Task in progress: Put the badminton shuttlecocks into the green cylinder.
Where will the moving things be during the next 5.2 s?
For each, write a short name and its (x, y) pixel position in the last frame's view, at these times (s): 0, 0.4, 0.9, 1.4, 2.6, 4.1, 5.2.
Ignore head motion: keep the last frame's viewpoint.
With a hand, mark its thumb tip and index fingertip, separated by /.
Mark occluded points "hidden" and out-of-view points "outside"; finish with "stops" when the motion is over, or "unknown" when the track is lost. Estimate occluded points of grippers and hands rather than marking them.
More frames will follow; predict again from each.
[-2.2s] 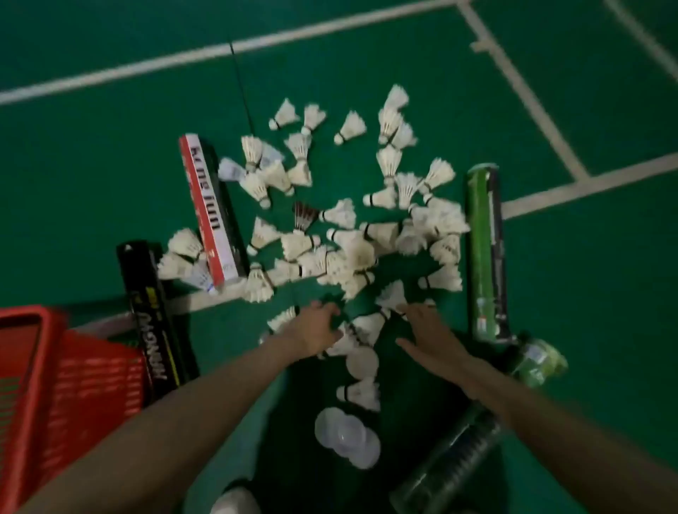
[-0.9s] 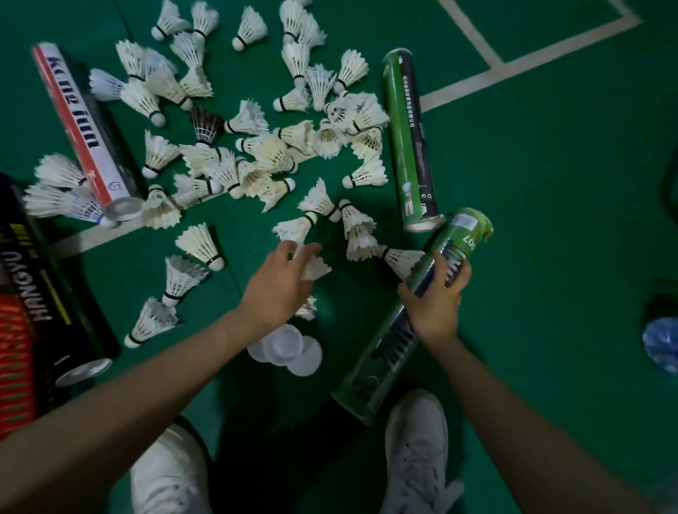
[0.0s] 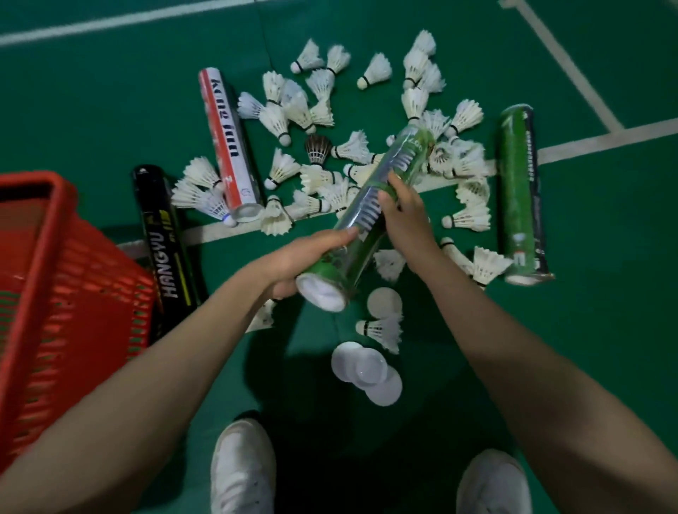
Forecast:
green shuttlecock tube with white lettering: (369, 212) (339, 191) (499, 155) (439, 315) (485, 351) (454, 300) (468, 315)
white shuttlecock: hidden hidden (335, 301) (335, 301) (334, 277) hidden hidden
white shuttlecock: (299, 261) (299, 261) (299, 261) (299, 261) (299, 261) (299, 261) (342, 240)
left hand: (357, 234)/(366, 246) (352, 236)/(335, 203) (386, 120)/(321, 70) (349, 253)/(351, 259) (327, 325)/(331, 296) (337, 234)/(343, 223) (331, 238)/(327, 225)
right hand: (383, 189)/(388, 170) (352, 148)/(390, 128) (406, 182)/(438, 94) (394, 334)/(397, 266) (404, 325)/(414, 274) (371, 288)/(378, 223) (385, 305)/(402, 254)

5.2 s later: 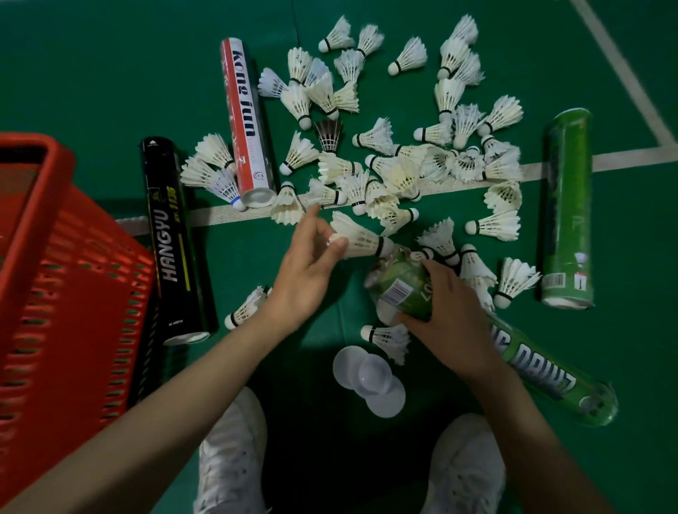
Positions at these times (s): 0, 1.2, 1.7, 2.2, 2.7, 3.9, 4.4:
green shuttlecock tube with white lettering: (496, 339) (519, 321) (539, 338) (496, 335) (451, 315) (529, 298) (500, 297)
white shuttlecock: (407, 264) (407, 264) (417, 257) (342, 227) (324, 242) hidden hidden
white shuttlecock: (474, 265) (474, 265) (474, 265) (474, 265) (474, 265) (475, 264) (451, 280)
left hand: (348, 236)/(344, 220) (389, 259)/(378, 229) (413, 269)/(399, 249) (344, 239)/(327, 200) (334, 217)/(342, 203) (457, 287)/(488, 259) (432, 274)/(445, 268)
right hand: (398, 313)/(422, 259) (427, 271)/(461, 226) (443, 278)/(486, 234) (398, 294)/(421, 241) (353, 296)/(373, 236) (501, 313)/(545, 286) (477, 315)/(516, 282)

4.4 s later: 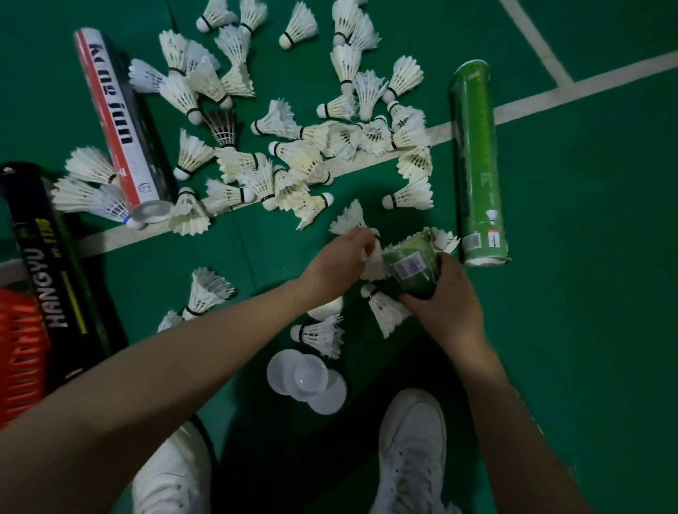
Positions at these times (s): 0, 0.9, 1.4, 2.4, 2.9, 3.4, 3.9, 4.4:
green shuttlecock tube with white lettering: (417, 270) (359, 319) (380, 307) (418, 337) (383, 331) (381, 331) (378, 327) (389, 321)
white shuttlecock: (373, 261) (215, 257) hidden hidden hidden hidden hidden hidden
white shuttlecock: (320, 335) (320, 335) (320, 335) (243, 280) (256, 265) hidden hidden hidden
white shuttlecock: (208, 291) (208, 291) (208, 291) (208, 291) (208, 291) (208, 291) (223, 295) (228, 258)
left hand: (351, 260)/(363, 251) (148, 216)/(199, 208) (225, 250)/(252, 249) (253, 285)/(231, 260) (241, 271)/(247, 260) (243, 260)/(271, 243) (231, 305)/(225, 269) (234, 262)/(218, 226)
right hand: (396, 294)/(432, 252) (265, 310)/(273, 247) (289, 288)/(302, 226) (323, 323)/(338, 264) (289, 326)/(301, 261) (288, 336)/(291, 274) (281, 325)/(290, 259) (292, 314)/(306, 251)

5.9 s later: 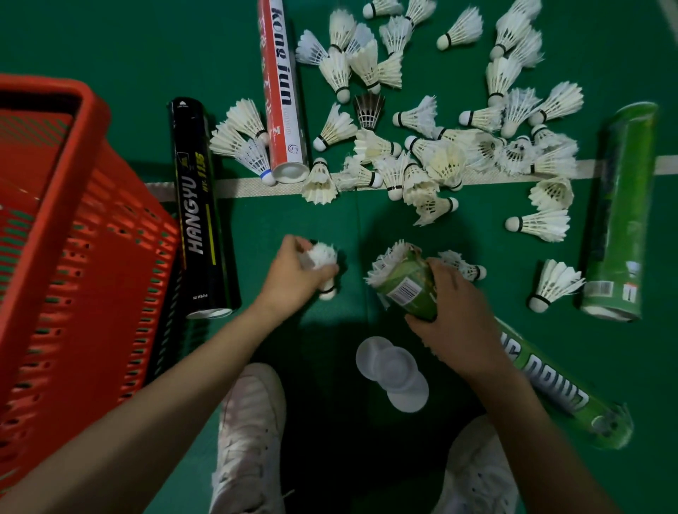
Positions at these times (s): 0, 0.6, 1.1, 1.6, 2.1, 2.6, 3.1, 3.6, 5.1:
green shuttlecock tube with white lettering: (505, 343) (539, 341) (599, 376) (598, 387) (585, 388) (521, 359) (520, 335) (522, 319) (525, 343)
white shuttlecock: (451, 345) (451, 345) (451, 345) (460, 330) (434, 309) (389, 273) hidden hidden hidden
white shuttlecock: (321, 267) (418, 246) hidden hidden hidden hidden hidden hidden hidden
white shuttlecock: (358, 176) (358, 176) (358, 176) (358, 176) (358, 176) (358, 176) (358, 176) (365, 174) (402, 257)
left hand: (333, 267)/(311, 249) (406, 211)/(408, 202) (465, 247)/(482, 256) (459, 343)/(429, 308) (430, 320)/(415, 297) (402, 274)/(402, 247) (417, 219)/(427, 217) (359, 192)/(366, 151) (422, 224)/(423, 221)
right hand: (405, 313)/(428, 256) (426, 304)/(460, 240) (485, 319)/(513, 263) (489, 322)/(529, 273) (480, 325)/(514, 274) (414, 329)/(432, 266) (412, 296)/(438, 233) (423, 279)/(447, 225) (415, 310)/(442, 253)

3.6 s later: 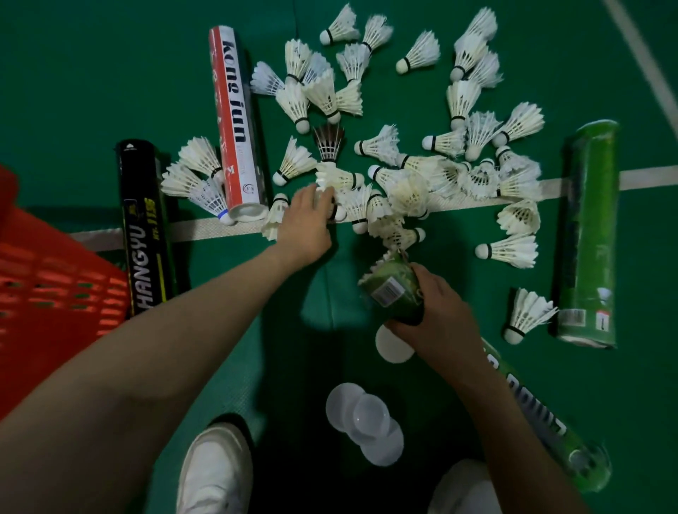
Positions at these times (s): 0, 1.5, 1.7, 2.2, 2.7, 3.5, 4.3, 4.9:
green shuttlecock tube with white lettering: (492, 366) (493, 398) (495, 398) (511, 369) (511, 359) (490, 395) (493, 398) (471, 383)
white shuttlecock: (326, 209) (360, 309) hidden hidden hidden hidden hidden hidden
white shuttlecock: (409, 194) (409, 194) (409, 194) (409, 194) (409, 194) (342, 262) (360, 294) hidden
white shuttlecock: (382, 215) (382, 215) (382, 215) (384, 221) (379, 213) (398, 238) stops
white shuttlecock: (404, 237) (404, 237) (404, 237) (398, 238) (408, 248) (424, 266) stops
left hand: (320, 229)/(326, 186) (373, 280)/(381, 267) (374, 277)/(389, 266) (376, 237)/(370, 214) (361, 237)/(369, 196) (356, 283)/(338, 237) (353, 263)/(357, 245) (347, 256)/(365, 254)
right hand: (388, 324)/(411, 264) (379, 363)/(404, 298) (377, 359)/(402, 295) (405, 308)/(434, 255) (408, 306)/(433, 254) (376, 355)/(406, 293) (379, 360)/(409, 296) (360, 346)/(386, 282)

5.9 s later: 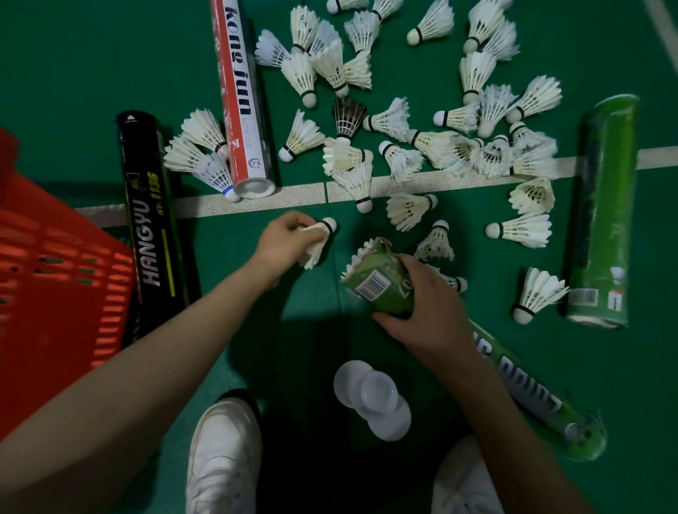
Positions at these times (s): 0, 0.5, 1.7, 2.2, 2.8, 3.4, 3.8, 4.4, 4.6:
green shuttlecock tube with white lettering: (480, 348) (481, 360) (546, 345) (543, 355) (516, 381) (496, 362) (508, 338) (502, 334) (499, 339)
white shuttlecock: (316, 242) (335, 278) hidden hidden hidden hidden hidden hidden hidden
white shuttlecock: (410, 210) (410, 210) (424, 205) (382, 226) (365, 270) hidden hidden hidden hidden
white shuttlecock: (357, 185) (357, 185) (357, 185) (357, 185) (357, 185) (357, 185) (341, 198) (341, 207) (336, 214)
left hand: (322, 232)/(318, 226) (366, 225)/(370, 233) (425, 220)/(421, 185) (386, 241)/(378, 221) (377, 261)/(382, 234) (378, 221)/(404, 222) (340, 209)/(326, 169) (343, 210)/(335, 212) (330, 217)/(336, 209)
right hand: (371, 309)/(397, 251) (367, 333)/(390, 268) (439, 285)/(476, 234) (434, 295)/(469, 245) (392, 336)/(423, 271) (373, 324)/(402, 256) (392, 286)/(425, 223) (387, 288)/(420, 226) (382, 296)/(414, 233)

